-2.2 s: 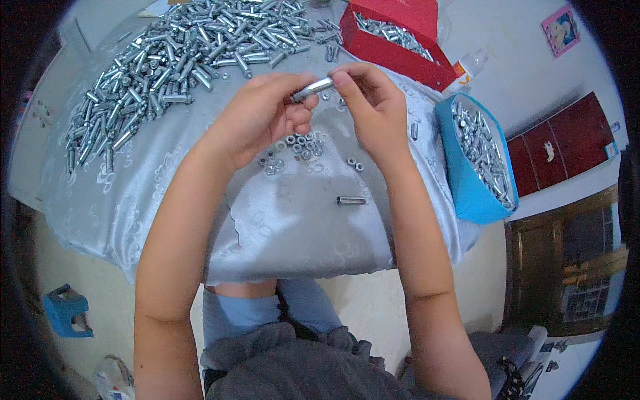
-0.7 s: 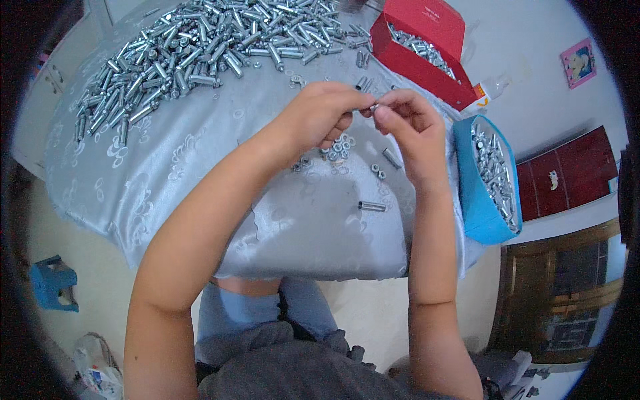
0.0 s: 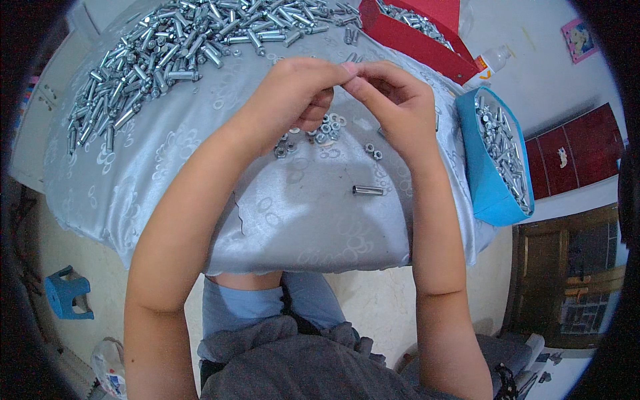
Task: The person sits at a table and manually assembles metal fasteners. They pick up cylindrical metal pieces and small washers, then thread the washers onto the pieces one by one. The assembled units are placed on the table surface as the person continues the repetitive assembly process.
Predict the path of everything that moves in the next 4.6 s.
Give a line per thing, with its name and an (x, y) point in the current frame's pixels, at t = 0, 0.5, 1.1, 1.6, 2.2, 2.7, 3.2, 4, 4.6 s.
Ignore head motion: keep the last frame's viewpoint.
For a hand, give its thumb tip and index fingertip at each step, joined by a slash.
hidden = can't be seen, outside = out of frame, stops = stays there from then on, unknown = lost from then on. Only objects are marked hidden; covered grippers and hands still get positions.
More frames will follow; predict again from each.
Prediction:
silver sleeved anchor bolt: (330, 80) (326, 85) (330, 88) (330, 86) (331, 82) (333, 89) (333, 90) (349, 96) hidden
small metal washer: (349, 76) hidden hidden (344, 83) (342, 82) (344, 90) (345, 91) (367, 101) hidden
silver hex nut: (369, 148) (369, 148) (363, 87) (350, 82) (352, 82) (352, 90) (353, 92) (375, 103) hidden
left hand: (351, 67)/(327, 89) (345, 74)/(347, 95) (345, 76)/(343, 95) (339, 65)/(333, 87) (340, 53)/(330, 86) (344, 59)/(331, 95) (345, 62)/(334, 93) (362, 105)/(356, 106) (317, 31)/(320, 50)
right hand: (350, 86)/(350, 74) (372, 159)/(380, 145) (365, 100)/(368, 80) (354, 96)/(353, 74) (359, 92)/(364, 80) (354, 101)/(362, 82) (353, 110)/(355, 84) (412, 56)/(382, 75) (427, 51)/(405, 65)

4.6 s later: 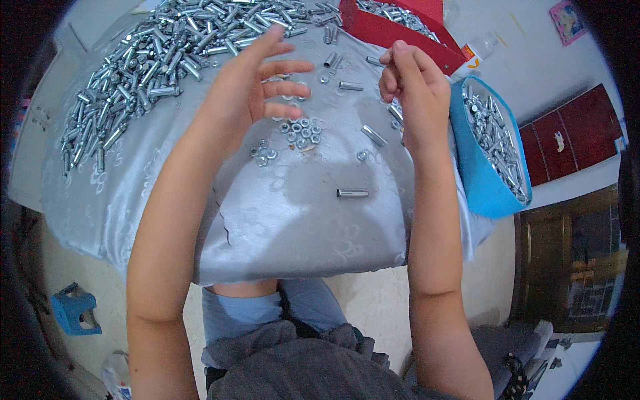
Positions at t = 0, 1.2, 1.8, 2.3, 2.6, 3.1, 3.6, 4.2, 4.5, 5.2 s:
silver cylindrical sleeve: (352, 193) (340, 121) (324, 85) (320, 83) (320, 83) (329, 87) (322, 86) (316, 90) (306, 79) (295, 77)
silver flared-head bolt: hidden (389, 80) (399, 45) (350, 56) (348, 57) (339, 61) (330, 58) (319, 82) (306, 80) (297, 81)
small metal washer: hidden hidden hidden hidden hidden (324, 123) (324, 123) (324, 123) (324, 123) (316, 94)
left hand: (285, 37)/(295, 54) (341, 115)/(345, 114) (321, 83)/(322, 81) (318, 84)/(314, 78) (322, 84)/(318, 79) (330, 95)/(309, 66) (322, 92)/(316, 39) (317, 89)/(319, 47) (303, 74)/(311, 54) (287, 67)/(291, 56)
right hand: (403, 45)/(381, 61) (394, 87)/(395, 82) (403, 55)/(390, 49) (347, 67)/(338, 57) (340, 71)/(336, 63) (337, 85)/(340, 75) (337, 81)/(340, 59) (344, 78)/(347, 61) (335, 123)/(332, 112) (320, 101)/(325, 95)

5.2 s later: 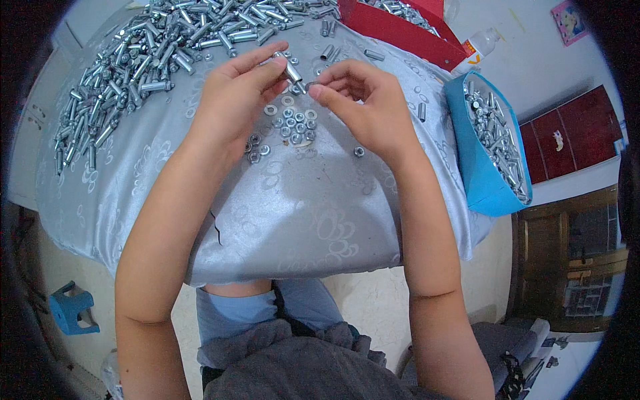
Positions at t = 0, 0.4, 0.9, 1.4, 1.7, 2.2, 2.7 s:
silver cylindrical sleeve: (289, 69) (288, 69) (291, 67) (312, 62) (304, 63) (289, 64) (273, 65)
silver flared-head bolt: (291, 73) (290, 72) (293, 69) (314, 62) (306, 62) (293, 61) (278, 61)
small metal washer: (311, 87) (304, 93) (310, 81) (330, 61) (321, 59) (305, 56) (288, 54)
left hand: (280, 59)/(285, 48) (279, 57)/(285, 48) (279, 58)/(285, 51) (295, 53)/(300, 62) (322, 58)/(319, 84) (308, 54)/(311, 75) (285, 45)/(301, 61)
right hand: (315, 94)/(321, 88) (309, 101)/(314, 94) (317, 87)/(326, 80) (336, 71)/(340, 65) (330, 73)/(332, 64) (371, 53)/(369, 47) (391, 66)/(385, 61)

